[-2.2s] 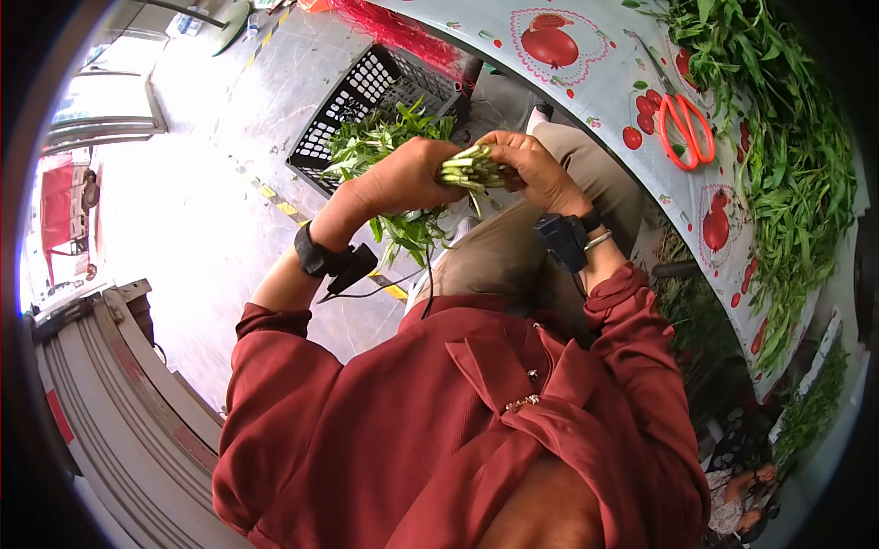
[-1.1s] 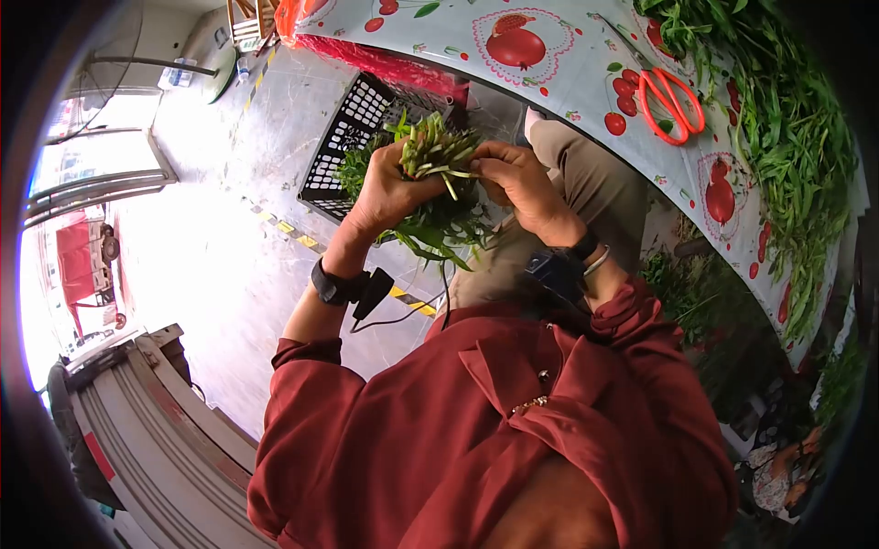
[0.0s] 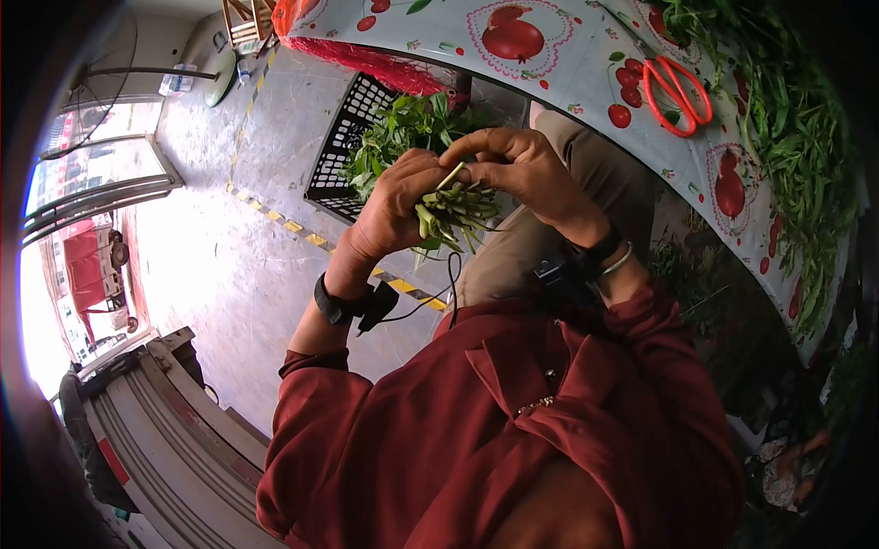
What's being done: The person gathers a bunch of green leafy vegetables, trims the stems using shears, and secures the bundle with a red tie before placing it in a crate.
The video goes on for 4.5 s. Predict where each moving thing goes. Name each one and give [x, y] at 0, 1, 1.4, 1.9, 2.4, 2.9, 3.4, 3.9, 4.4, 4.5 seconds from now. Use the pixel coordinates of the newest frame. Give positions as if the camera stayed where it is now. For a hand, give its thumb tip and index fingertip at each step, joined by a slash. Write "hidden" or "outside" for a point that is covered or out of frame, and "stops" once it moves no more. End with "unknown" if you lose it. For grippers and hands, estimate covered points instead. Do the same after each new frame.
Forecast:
bunch of green leafy vegetables: [426, 172] [418, 173] [417, 171] [405, 167] [415, 154] [418, 158] [421, 159] [423, 160] [422, 161] [414, 161]
thin red tie: hidden [432, 186] [441, 143] [424, 162] [428, 123] [433, 132] [434, 135] [433, 132] [433, 132] [426, 129]
left hand: [449, 210]/[460, 177] [405, 135]/[407, 134] [404, 134]/[404, 130] [392, 123]/[391, 123] [412, 121]/[409, 116] [417, 126]/[412, 120] [419, 133]/[417, 128] [423, 140]/[423, 131] [423, 144]/[416, 133] [414, 144]/[408, 134]
right hand: [462, 172]/[450, 160] [459, 145]/[453, 142] [466, 136]/[457, 134] [452, 153]/[440, 157] [446, 138]/[431, 126] [446, 143]/[445, 136] [451, 131]/[446, 131] [448, 131]/[444, 130] [442, 133]/[441, 127] [435, 131]/[438, 125]

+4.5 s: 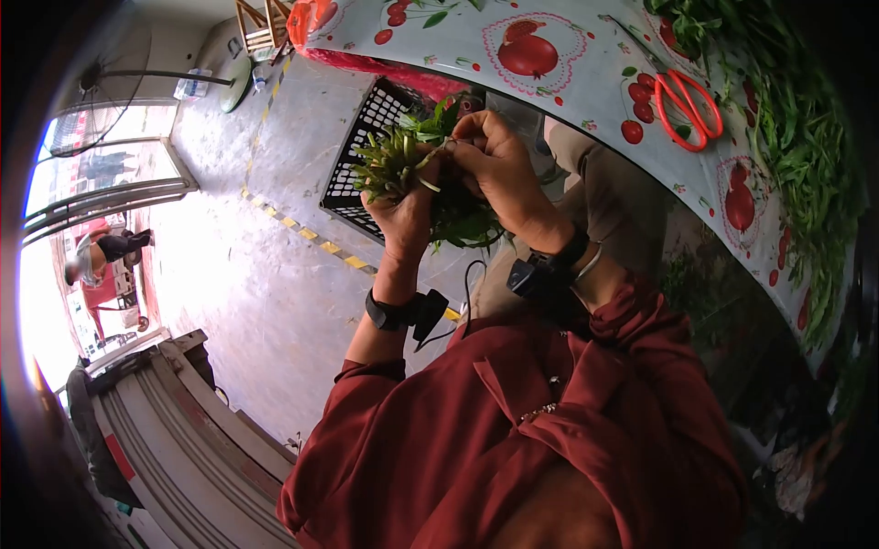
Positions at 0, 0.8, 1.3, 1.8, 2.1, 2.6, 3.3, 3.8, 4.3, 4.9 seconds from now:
bunch of green leafy vegetables: [433, 176] [409, 186] [414, 186] [418, 187] [418, 187] [423, 187] stops
thin red tie: [444, 144] hidden hidden [421, 150] [421, 150] [426, 152] [434, 151] [437, 148] [436, 148] hidden
left hand: [433, 158]/[427, 149] [403, 164]/[398, 157] [399, 156]/[401, 152] [395, 153]/[393, 149] [396, 154]/[394, 149] [406, 154]/[405, 150] [416, 155]/[419, 152] stops
right hand: [452, 146]/[455, 141] [423, 162]/[413, 158] [433, 167]/[420, 152] [443, 168]/[437, 143] [443, 167]/[438, 147] [444, 159]/[438, 150] [448, 149]/[444, 148] [443, 148]/[455, 136] [445, 148]/[457, 142] [439, 157]/[435, 156]

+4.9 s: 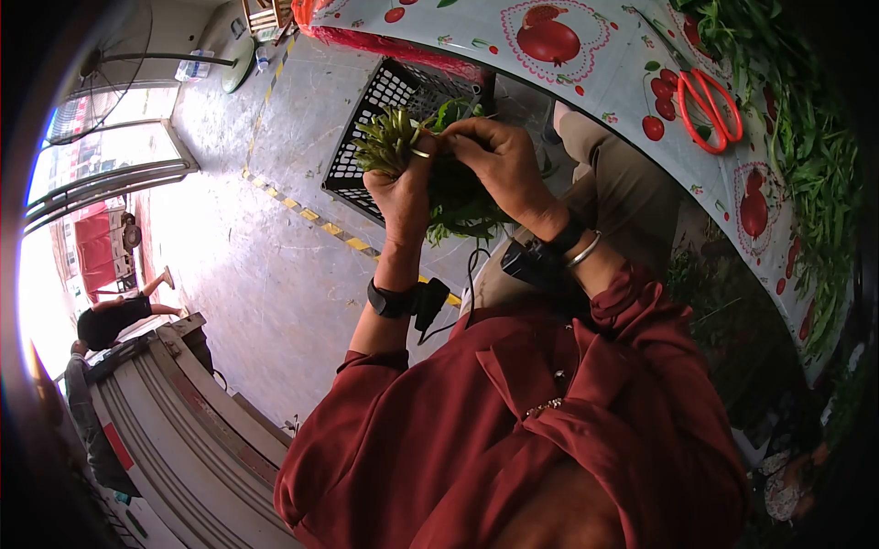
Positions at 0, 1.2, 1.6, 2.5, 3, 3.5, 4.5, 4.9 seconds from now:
bunch of green leafy vegetables: [437, 173] [420, 172] [366, 104] [478, 38] stops
left hand: [427, 140]/[424, 134] [419, 138]/[414, 117] [423, 63]/[418, 27] outside outside outside outside outside
right hand: [451, 141]/[447, 140] [449, 123]/[450, 133] [459, 65]/[436, 69] [585, 11]/[592, 35] [583, 10]/[594, 31] [584, 14]/[589, 27] [608, 57]/[606, 60] [610, 61]/[611, 60]

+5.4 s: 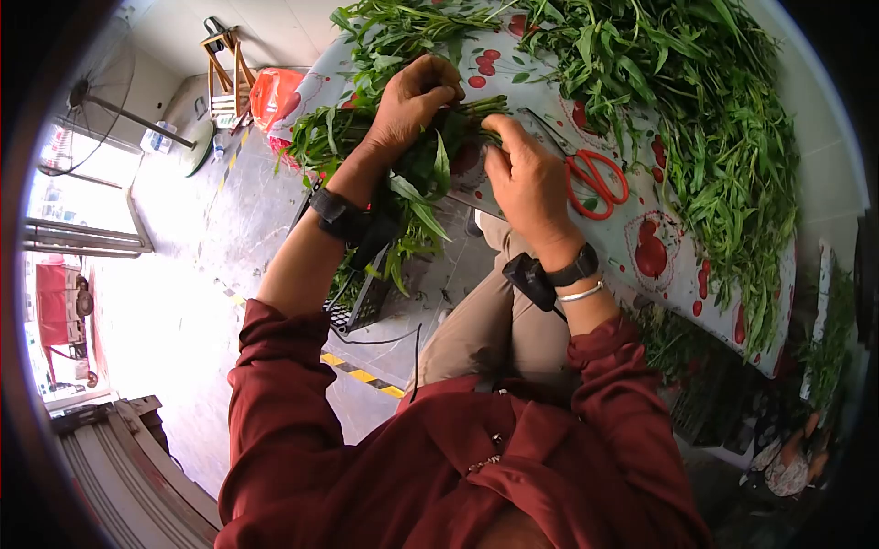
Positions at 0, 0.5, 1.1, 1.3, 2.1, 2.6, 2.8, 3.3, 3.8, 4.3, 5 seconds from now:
thin red tie: [466, 114] [466, 105] [474, 102] [476, 99] [469, 105] [466, 96] [471, 108] [472, 103] [466, 99] stops
left hand: [453, 91]/[456, 82] [454, 96]/[457, 87] [464, 111]/[476, 96] [463, 112]/[475, 98] [464, 99]/[465, 95] [458, 93]/[458, 97] [468, 104]/[469, 105] [473, 113]/[475, 102] [469, 120]/[463, 114] [467, 119]/[466, 116] [465, 108]/[465, 110]
right hand: [493, 147]/[489, 124] [477, 113]/[473, 104] [484, 103]/[481, 100] [486, 103]/[483, 102] [481, 116]/[478, 107] [484, 91]/[482, 85] [478, 105]/[473, 102] [475, 96]/[463, 95] [464, 86]/[458, 84] [462, 89]/[458, 84] [480, 83]/[477, 81]

